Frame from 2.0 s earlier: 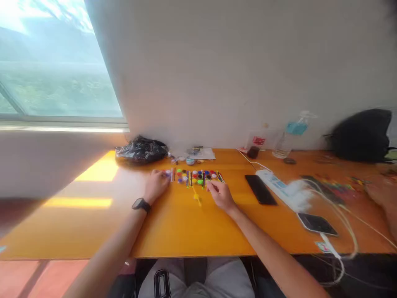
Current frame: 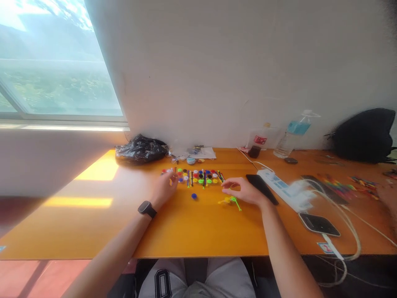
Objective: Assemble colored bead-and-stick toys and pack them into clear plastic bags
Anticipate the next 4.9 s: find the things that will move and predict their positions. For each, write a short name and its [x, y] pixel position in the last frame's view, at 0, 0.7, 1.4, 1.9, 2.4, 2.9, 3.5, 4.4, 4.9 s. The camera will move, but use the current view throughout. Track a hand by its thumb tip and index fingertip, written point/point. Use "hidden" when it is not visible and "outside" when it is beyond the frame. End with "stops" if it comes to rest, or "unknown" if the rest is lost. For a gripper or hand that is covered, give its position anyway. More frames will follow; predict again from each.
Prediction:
blue stick: hidden hidden [188, 180] [189, 186] [198, 194] [197, 195] [197, 195] [199, 196] [196, 197]
left hand: [179, 179]/[179, 180] [172, 178]/[170, 182] [194, 187]/[192, 187] [194, 189]/[191, 188] [197, 196]/[196, 196] [198, 197]/[196, 198] [197, 196]/[194, 200] [198, 192]/[196, 191] [182, 176]/[184, 181]
right hand: [224, 192]/[223, 189] [218, 189]/[218, 191] [192, 187]/[190, 185] [196, 187]/[196, 190] [202, 191]/[201, 194] [201, 194]/[201, 196] [199, 195]/[200, 196] [202, 183]/[203, 186] [209, 176]/[209, 188]

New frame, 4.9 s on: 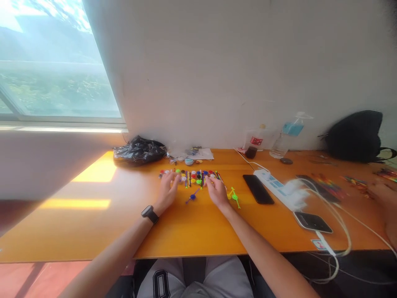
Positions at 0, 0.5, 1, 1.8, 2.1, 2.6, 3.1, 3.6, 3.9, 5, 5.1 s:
blue round bead: [193, 197] [193, 197] [193, 197] [193, 197] [193, 197] [199, 200] [211, 202] [222, 203] [222, 203] hidden hidden
blue stick: [194, 195] [194, 195] [194, 195] [194, 195] [195, 198] [196, 201] [211, 204] [225, 207] [225, 207] hidden hidden
black round bead: [160, 176] hidden hidden hidden [184, 191] [183, 194] [183, 194] [183, 194] [183, 194] [185, 192] [187, 193]
black stick: hidden hidden hidden hidden hidden hidden hidden hidden [174, 170] [198, 181] [198, 182]
left hand: [179, 176]/[181, 181] [157, 172]/[159, 165] [162, 177]/[161, 177] [176, 178]/[175, 180] [183, 191]/[181, 194] [177, 182]/[179, 181] [174, 181]/[173, 183] [173, 179]/[172, 182] [173, 176]/[172, 178] [189, 193]/[188, 197] [192, 196]/[191, 197]
right hand: [206, 176]/[206, 188] [205, 176]/[206, 188] [204, 177]/[206, 189] [202, 179]/[205, 190] [191, 197]/[192, 197] [193, 202]/[201, 205] [215, 198]/[214, 198] [215, 192]/[216, 192] [211, 185]/[213, 187] [203, 182]/[202, 182] [203, 182]/[200, 182]

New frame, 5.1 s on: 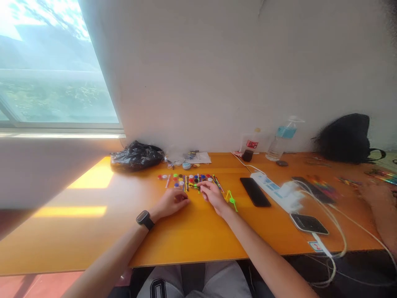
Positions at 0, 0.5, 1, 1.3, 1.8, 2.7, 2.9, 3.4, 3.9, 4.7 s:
black round bead: [185, 198] [189, 201] [189, 202] [190, 202] [190, 200] [190, 202] [190, 201] [193, 203] [193, 200] [191, 207]
black stick: [195, 186] [192, 191] [193, 199] [192, 201] [193, 200] [193, 201] [193, 200] [194, 206] [196, 196] [195, 206]
left hand: [189, 201]/[189, 202] [192, 205]/[190, 197] [192, 206]/[192, 202] [195, 205]/[194, 204] [195, 202]/[194, 203] [193, 203]/[192, 207] [192, 204]/[191, 207] [193, 197]/[192, 196] [194, 201]/[196, 193] [190, 196]/[189, 195]
right hand: [200, 186]/[197, 186] [199, 191]/[197, 189] [192, 202]/[192, 199] [194, 201]/[194, 201] [195, 200]/[194, 201] [195, 200]/[197, 203] [196, 200]/[197, 202] [199, 187]/[198, 189] [202, 183]/[198, 186] [204, 180]/[206, 192]

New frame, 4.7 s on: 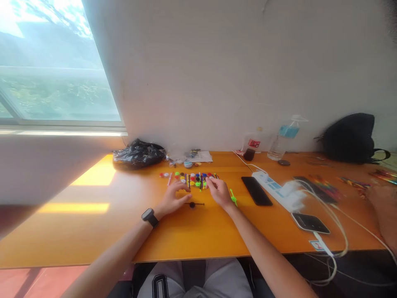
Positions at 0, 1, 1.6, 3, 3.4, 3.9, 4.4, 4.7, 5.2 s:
black round bead: [192, 204] [192, 196] [193, 195] [202, 199] [216, 197] [225, 204] hidden hidden hidden
black stick: [197, 204] [191, 195] [198, 194] [196, 199] [212, 198] [221, 202] hidden hidden hidden
red round bead: [162, 175] [162, 175] [162, 175] hidden [168, 176] [191, 200] stops
left hand: [192, 194]/[191, 193] [194, 195]/[196, 197] [194, 192]/[194, 184] [163, 181]/[166, 173] [172, 178]/[174, 174] [186, 189]/[188, 187] [169, 183]/[169, 185] [168, 183]/[168, 186] [167, 178]/[167, 179]
right hand: [206, 178]/[208, 190] [200, 193]/[197, 194] [205, 179]/[201, 183] [198, 199]/[197, 203] [216, 204]/[214, 202] [208, 187]/[214, 190] [206, 187]/[211, 193] stops

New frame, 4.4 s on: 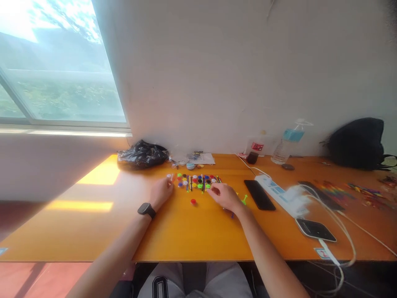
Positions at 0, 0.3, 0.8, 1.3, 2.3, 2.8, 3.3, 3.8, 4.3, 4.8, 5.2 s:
red stick: hidden hidden hidden hidden [172, 180] [195, 191] stops
left hand: [172, 184]/[171, 186] [171, 184]/[170, 187] [170, 179]/[169, 181] [169, 179]/[168, 183] [170, 179]/[173, 180] [193, 198]/[193, 202] [180, 183]/[183, 176] [174, 183]/[175, 183] [167, 177]/[164, 180] [169, 177]/[169, 176] [176, 182]/[179, 179]
right hand: [209, 190]/[214, 195] [208, 191]/[213, 197] [209, 189]/[214, 196] [208, 190]/[212, 197] [207, 191]/[212, 197] [197, 191]/[195, 191] [202, 185]/[203, 189] [201, 188]/[201, 189] [200, 190]/[200, 192] stops

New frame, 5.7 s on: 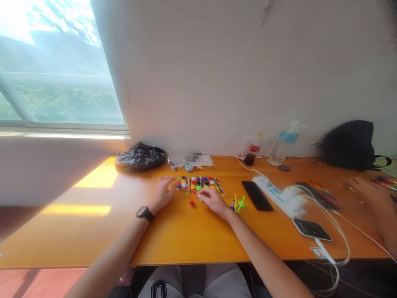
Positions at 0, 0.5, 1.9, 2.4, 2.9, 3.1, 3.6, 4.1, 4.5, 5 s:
red stick: [195, 193] [194, 201] stops
left hand: [178, 184]/[180, 181] [194, 204]/[194, 203] [194, 203]/[194, 204] [194, 203]/[194, 204] [194, 202]/[193, 204] [194, 202]/[194, 205] [195, 202]/[194, 205] [195, 202]/[194, 205] [195, 202]/[192, 206] [195, 203]/[191, 208]
right hand: [197, 195]/[198, 198] [194, 202]/[195, 207] [197, 198]/[197, 201] stops

